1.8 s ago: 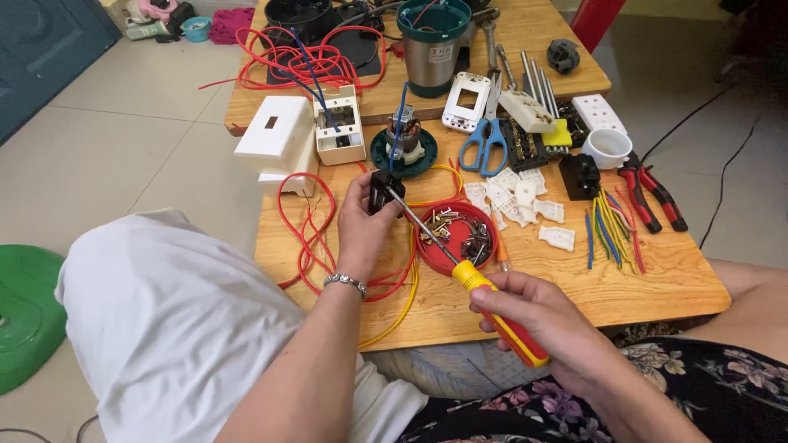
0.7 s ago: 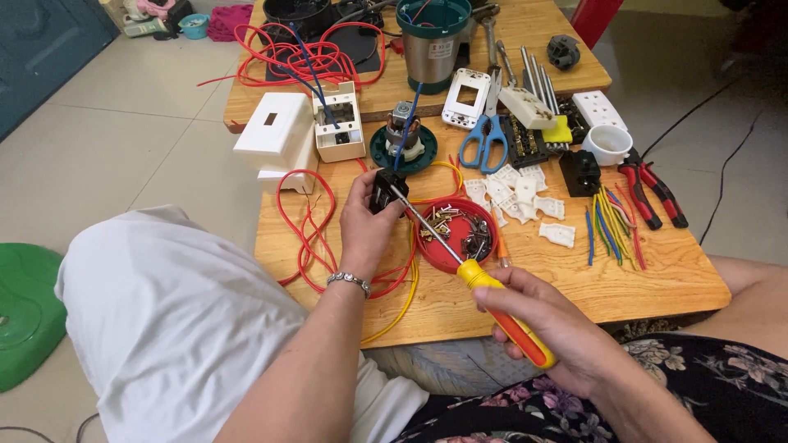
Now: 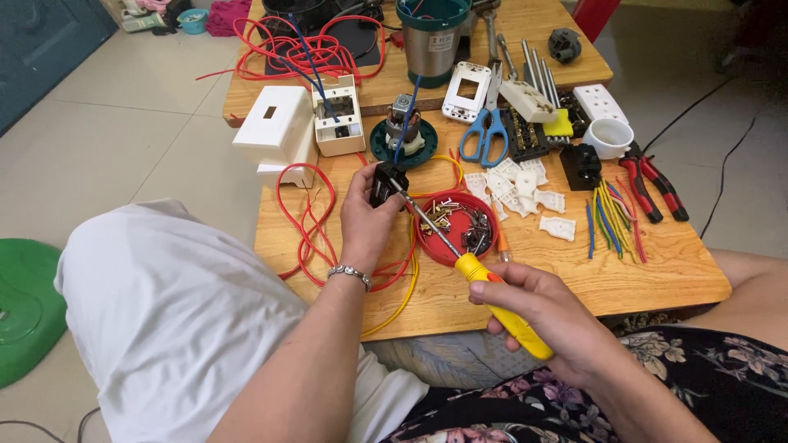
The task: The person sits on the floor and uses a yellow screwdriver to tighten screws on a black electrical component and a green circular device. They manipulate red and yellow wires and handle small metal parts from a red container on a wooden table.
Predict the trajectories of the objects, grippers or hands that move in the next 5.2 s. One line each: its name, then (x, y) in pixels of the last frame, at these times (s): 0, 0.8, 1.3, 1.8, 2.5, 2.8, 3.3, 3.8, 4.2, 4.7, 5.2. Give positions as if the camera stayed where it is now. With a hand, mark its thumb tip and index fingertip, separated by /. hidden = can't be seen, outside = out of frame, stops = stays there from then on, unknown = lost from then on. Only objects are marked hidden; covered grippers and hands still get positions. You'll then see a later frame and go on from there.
yellow and red screwdriver: (474, 271) (470, 271) (469, 271) (465, 272) (470, 256) (469, 256) (470, 257) (472, 256) (466, 254) (469, 262) (470, 251)
black electrical component: (388, 183) (386, 178) (385, 175) (386, 172) (377, 178) (379, 178) (379, 177) (378, 172) (376, 171) (381, 178) (373, 176)
short blue wire: (406, 119) (399, 109) (389, 107) (389, 106) (360, 104) (368, 104) (369, 104) (370, 102) (364, 101) (383, 108) (388, 109)
left hand: (402, 200)/(382, 166) (399, 195)/(381, 161) (399, 196)/(379, 159) (400, 192)/(380, 157) (380, 176)/(376, 161) (387, 181)/(379, 163) (389, 186)/(377, 162) (390, 191)/(376, 150) (388, 187)/(374, 149) (391, 197)/(383, 157) (386, 194)/(375, 153)
right hand: (479, 290)/(470, 280) (481, 286)/(467, 272) (472, 296)/(466, 278) (478, 277)/(456, 284) (486, 256)/(459, 269) (485, 256)/(457, 270) (488, 256)/(457, 274) (501, 254)/(452, 269) (495, 251)/(442, 262) (486, 256)/(451, 269) (501, 261)/(472, 265)

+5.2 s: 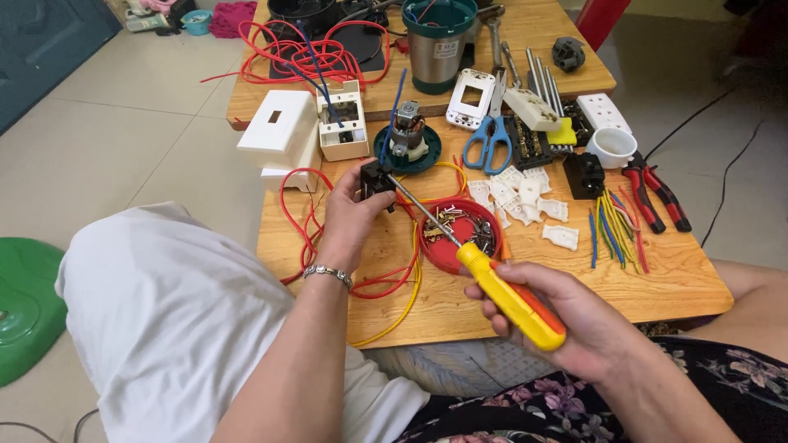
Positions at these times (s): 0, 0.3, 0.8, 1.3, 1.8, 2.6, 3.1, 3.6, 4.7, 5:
yellow and red screwdriver: (474, 260) (475, 261) (475, 269) (475, 267) (480, 268) (477, 267) (478, 267) (525, 234) (506, 222) (506, 222)
black electrical component: (377, 182) (375, 183) (379, 184) (379, 186) (379, 187) (380, 188) (379, 189) (373, 179) (450, 211) (456, 213)
short blue wire: (393, 116) (391, 116) (397, 119) (395, 120) (397, 123) (395, 122) (391, 123) (375, 116) (491, 207) (492, 217)
left hand: (389, 201)/(379, 159) (389, 202)/(378, 162) (391, 204)/(380, 165) (398, 203)/(379, 167) (397, 204)/(381, 167) (398, 205)/(381, 168) (391, 207)/(381, 169) (393, 193)/(370, 159) (439, 231)/(464, 187) (443, 232)/(468, 194)
right hand: (505, 271)/(475, 274) (481, 295)/(479, 256) (473, 300)/(478, 263) (481, 288)/(487, 265) (485, 282)/(489, 264) (482, 294)/(488, 260) (481, 298)/(480, 258) (525, 261)/(538, 228) (508, 237)/(512, 202) (514, 234)/(514, 226)

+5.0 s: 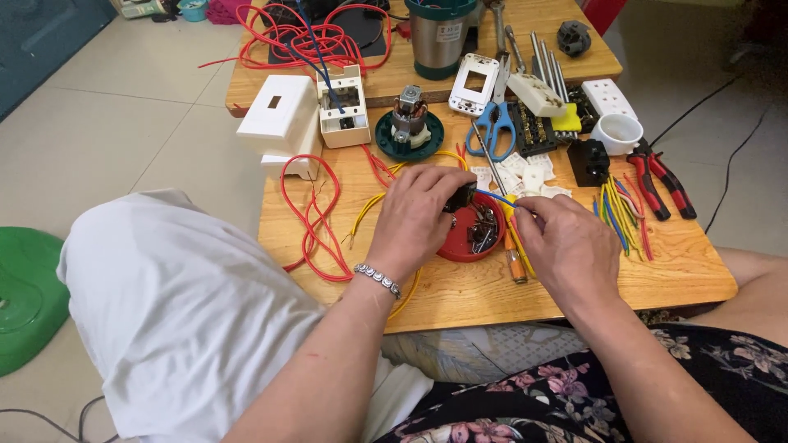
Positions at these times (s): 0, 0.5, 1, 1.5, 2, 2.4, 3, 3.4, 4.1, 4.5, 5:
yellow and red screwdriver: (510, 207) (510, 207) (510, 207) (510, 207) (511, 204) (519, 208) (495, 235) (497, 232) (498, 234) (495, 242) (495, 247)
black electrical component: (461, 196) (406, 171) (399, 173) (395, 174) (391, 174) (385, 171) (378, 172) (383, 172) stops
short blue wire: (497, 198) (617, 176) (627, 187) (631, 196) stops
left hand: (446, 215)/(473, 175) (414, 193)/(408, 147) (413, 189)/(398, 148) (408, 190)/(392, 152) (412, 186)/(388, 155) (402, 179)/(377, 157) (396, 174)/(375, 158) (403, 182)/(382, 157) (401, 187)/(387, 154) stops
right hand: (519, 216)/(519, 208) (626, 198)/(630, 199) (639, 202)/(645, 201) (552, 217)/(568, 201) (511, 246)/(534, 222) (529, 236)/(540, 228) (516, 274)/(521, 245) (521, 272)/(521, 245) (532, 245)/(519, 270) (501, 281)/(517, 249) (498, 283)/(512, 258)

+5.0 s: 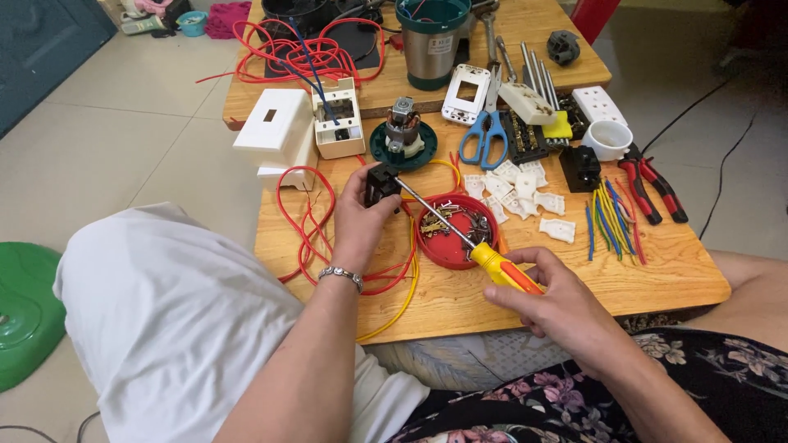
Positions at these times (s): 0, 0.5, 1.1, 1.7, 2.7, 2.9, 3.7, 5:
right hand: (489, 292)/(504, 267) (491, 288)/(500, 273) (490, 303)/(502, 276) (495, 296)/(502, 277) (507, 271)/(494, 285) (490, 289)/(489, 270) (488, 299)/(485, 274) (494, 289)/(484, 282)

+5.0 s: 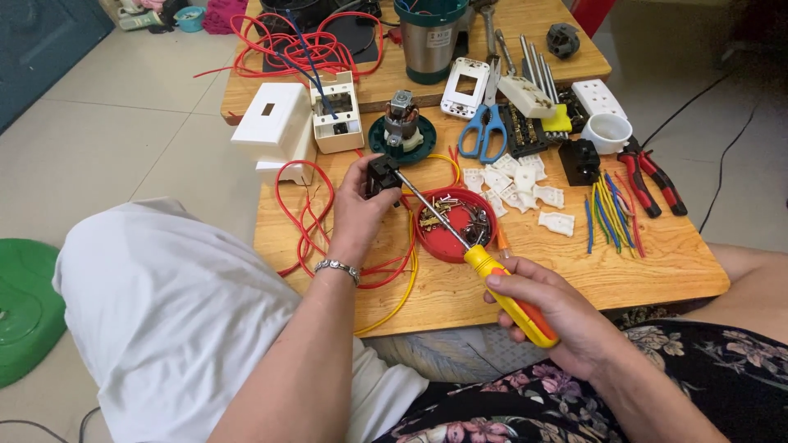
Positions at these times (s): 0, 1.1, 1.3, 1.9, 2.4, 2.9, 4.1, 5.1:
left hand: (395, 195)/(383, 157) (395, 195)/(384, 156) (396, 197)/(384, 157) (397, 196)/(385, 157) (394, 194)/(382, 160) (381, 174)/(375, 160) (395, 194)/(385, 153) (392, 191)/(381, 149)
right hand: (491, 281)/(482, 273) (491, 272)/(481, 280) (494, 270)/(480, 279) (495, 268)/(481, 282) (491, 266)/(479, 281) (498, 263)/(479, 279) (493, 265)/(462, 278) (491, 261)/(456, 274)

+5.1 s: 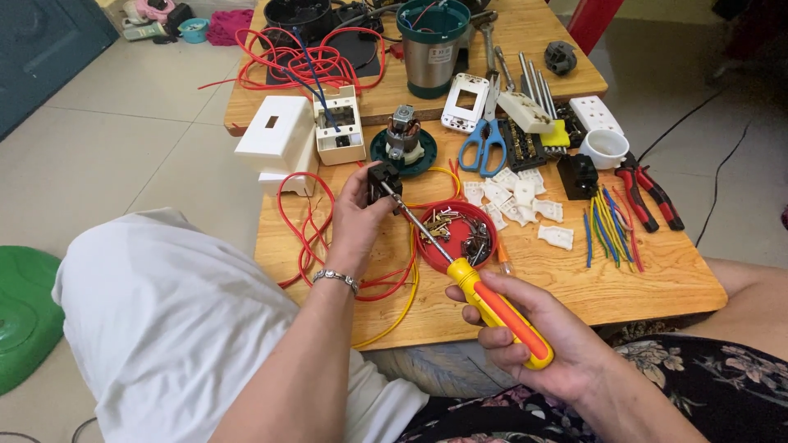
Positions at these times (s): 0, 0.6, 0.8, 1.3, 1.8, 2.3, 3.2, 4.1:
yellow and red screwdriver: (463, 273) (462, 273) (462, 275) (461, 275) (460, 274) (530, 255) (505, 215) (497, 204)
black electrical component: (384, 183) (383, 181) (382, 182) (383, 185) (375, 184) (378, 191) (408, 200) (463, 230)
left hand: (392, 206)/(381, 164) (392, 202)/(379, 162) (392, 202)/(379, 163) (392, 203)/(380, 165) (384, 205)/(373, 165) (378, 183)/(376, 175) (413, 186)/(402, 177) (460, 222)/(457, 204)
right hand: (490, 278)/(456, 290) (492, 276)/(454, 292) (489, 279)/(453, 293) (489, 279)/(453, 293) (485, 277)/(451, 292) (536, 269)/(530, 270) (502, 233)/(518, 221) (468, 254)/(463, 205)

